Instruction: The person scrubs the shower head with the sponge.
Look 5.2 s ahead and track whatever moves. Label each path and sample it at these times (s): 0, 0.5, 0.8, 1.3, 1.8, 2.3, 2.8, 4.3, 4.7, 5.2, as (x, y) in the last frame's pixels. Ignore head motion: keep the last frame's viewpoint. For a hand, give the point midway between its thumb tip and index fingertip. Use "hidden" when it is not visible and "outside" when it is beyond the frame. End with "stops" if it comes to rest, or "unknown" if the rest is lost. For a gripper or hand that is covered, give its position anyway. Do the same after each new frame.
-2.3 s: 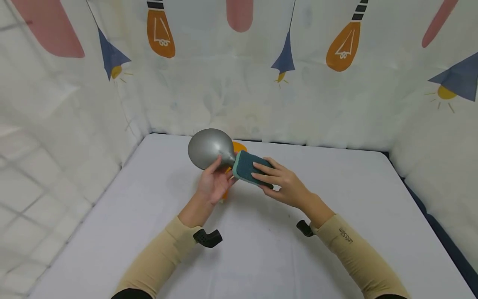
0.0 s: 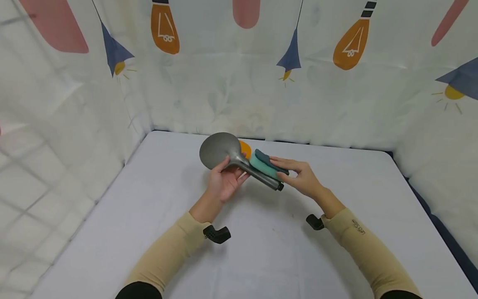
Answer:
gray shower head: (235, 159) (227, 157) (228, 159) (233, 161) (226, 159) (231, 162) (232, 164) (265, 161) (273, 165) (276, 166)
green sponge: (268, 164) (262, 168) (267, 172) (265, 172) (275, 182) (262, 181) (282, 174) (334, 160) (342, 159) (344, 161)
left hand: (223, 154) (218, 154) (219, 156) (224, 157) (216, 156) (222, 158) (227, 161) (261, 162) (269, 165) (272, 166)
right hand: (269, 169) (262, 183) (262, 186) (260, 187) (272, 194) (260, 195) (280, 186) (331, 165) (339, 163) (339, 164)

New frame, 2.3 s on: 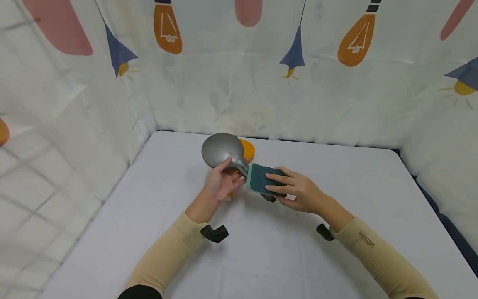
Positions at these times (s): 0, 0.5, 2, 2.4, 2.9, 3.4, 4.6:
gray shower head: (235, 162) (235, 164) (269, 161) (277, 164) (280, 166) stops
green sponge: (266, 180) (287, 173) (339, 158) (348, 158) (349, 160) stops
left hand: (226, 157) (231, 161) (265, 161) (273, 164) (276, 165) (275, 167) (276, 170)
right hand: (264, 194) (285, 185) (337, 164) (345, 162) stops

